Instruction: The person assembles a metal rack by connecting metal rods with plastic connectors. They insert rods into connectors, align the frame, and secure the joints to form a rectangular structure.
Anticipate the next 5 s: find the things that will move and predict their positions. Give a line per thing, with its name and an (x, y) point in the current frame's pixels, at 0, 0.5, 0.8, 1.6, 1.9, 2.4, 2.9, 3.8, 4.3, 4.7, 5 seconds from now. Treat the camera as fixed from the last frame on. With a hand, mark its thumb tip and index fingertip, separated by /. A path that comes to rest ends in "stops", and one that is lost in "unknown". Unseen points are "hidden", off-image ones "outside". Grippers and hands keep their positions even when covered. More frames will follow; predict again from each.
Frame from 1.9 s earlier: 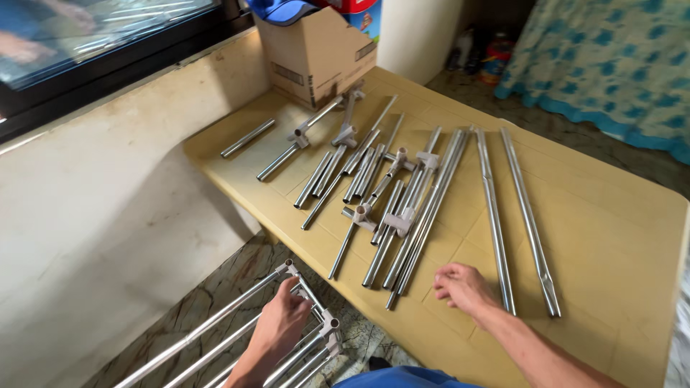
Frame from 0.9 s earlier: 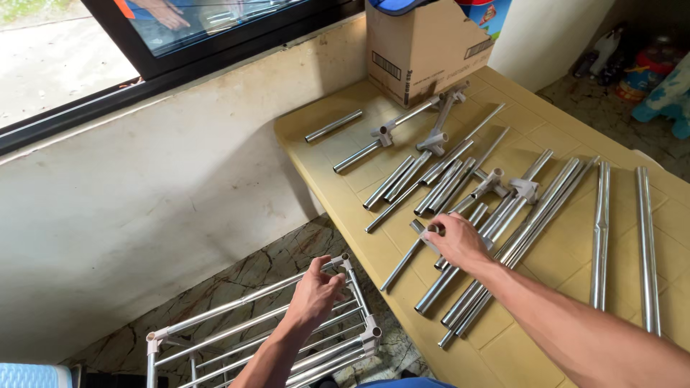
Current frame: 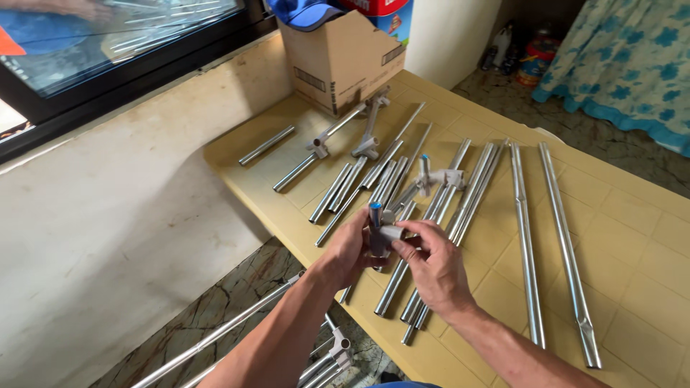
short rod with blue-capped connectors: (402, 203) (429, 209) (427, 233) (371, 234) (349, 231) (359, 250) (357, 222) (399, 217) stops
short rod with grey corner connectors: (440, 206) (440, 206) (440, 206) (440, 206) (440, 206) (440, 206) (440, 206) (400, 227) (348, 247) (343, 265) (328, 273)
left hand: (365, 204)/(391, 218) (383, 204)/(401, 217) (389, 257)/(406, 243) (340, 258)/(351, 245) (315, 262)/(322, 247) (319, 271)/(329, 270) (336, 237)/(344, 241) (396, 242)/(403, 245) (340, 239)/(366, 239) (354, 262)/(352, 262) (337, 264)/(342, 268)
right hand: (394, 245)/(397, 227) (464, 200)/(443, 211) (461, 205)/(454, 210) (425, 207)/(414, 217) (431, 191)/(416, 196) (420, 219)/(414, 222) (419, 228)/(425, 213) (401, 291)/(411, 256) (398, 264)/(393, 265) (376, 290)/(373, 289) (415, 288)/(414, 284)

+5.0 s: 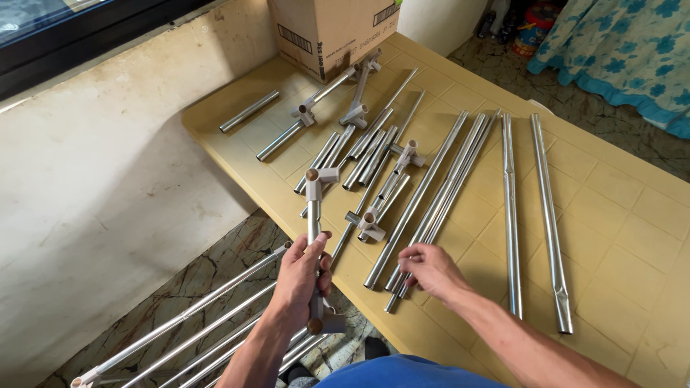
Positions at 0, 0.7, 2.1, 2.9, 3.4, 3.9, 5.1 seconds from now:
short rod with grey corner connectors: (314, 248) (296, 253) (272, 239) (236, 196) (203, 190) (254, 225) (245, 283)
long steel rod: (419, 194) (419, 195) (374, 231) (376, 267) (392, 243) (423, 255) (473, 265)
left hand: (323, 238)/(328, 242) (313, 241)/(319, 244) (294, 219)/(297, 228) (261, 171)/(262, 174) (216, 159)/(233, 175) (262, 198)/(280, 187) (256, 210)/(271, 200)
right hand: (400, 263)/(399, 259) (400, 222)/(404, 239) (377, 236)/(379, 224) (374, 261)/(372, 249) (385, 241)/(385, 240) (352, 221)/(352, 220) (367, 205)/(361, 209)

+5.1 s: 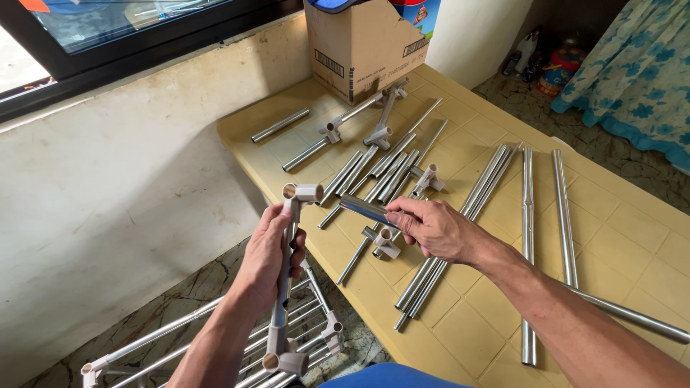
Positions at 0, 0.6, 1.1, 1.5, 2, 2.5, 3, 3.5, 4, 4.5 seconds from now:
short rod with grey corner connectors: (285, 272) (281, 276) (292, 282) (279, 286) (281, 286) (280, 285) (282, 285) (266, 282) stops
long steel rod: (501, 264) (489, 262) (487, 258) (503, 240) (501, 240) (502, 233) (504, 238) (496, 226) (496, 226) (494, 217)
left hand: (286, 213)/(299, 206) (281, 217)/(296, 204) (303, 216)/(306, 196) (306, 210)/(305, 190) (307, 211)/(304, 190) (305, 210)/(304, 190) (311, 209)/(307, 188) (292, 205)/(289, 187) (289, 202)/(293, 191) (285, 201)/(290, 193)
right hand: (390, 216)/(383, 221) (387, 216)/(386, 234) (379, 218)/(384, 234) (371, 228)/(380, 217) (369, 231)/(376, 226) (370, 232)/(377, 211) (378, 228)/(389, 235) (391, 223)/(410, 234) (388, 220)/(400, 226) (385, 223)/(404, 222)

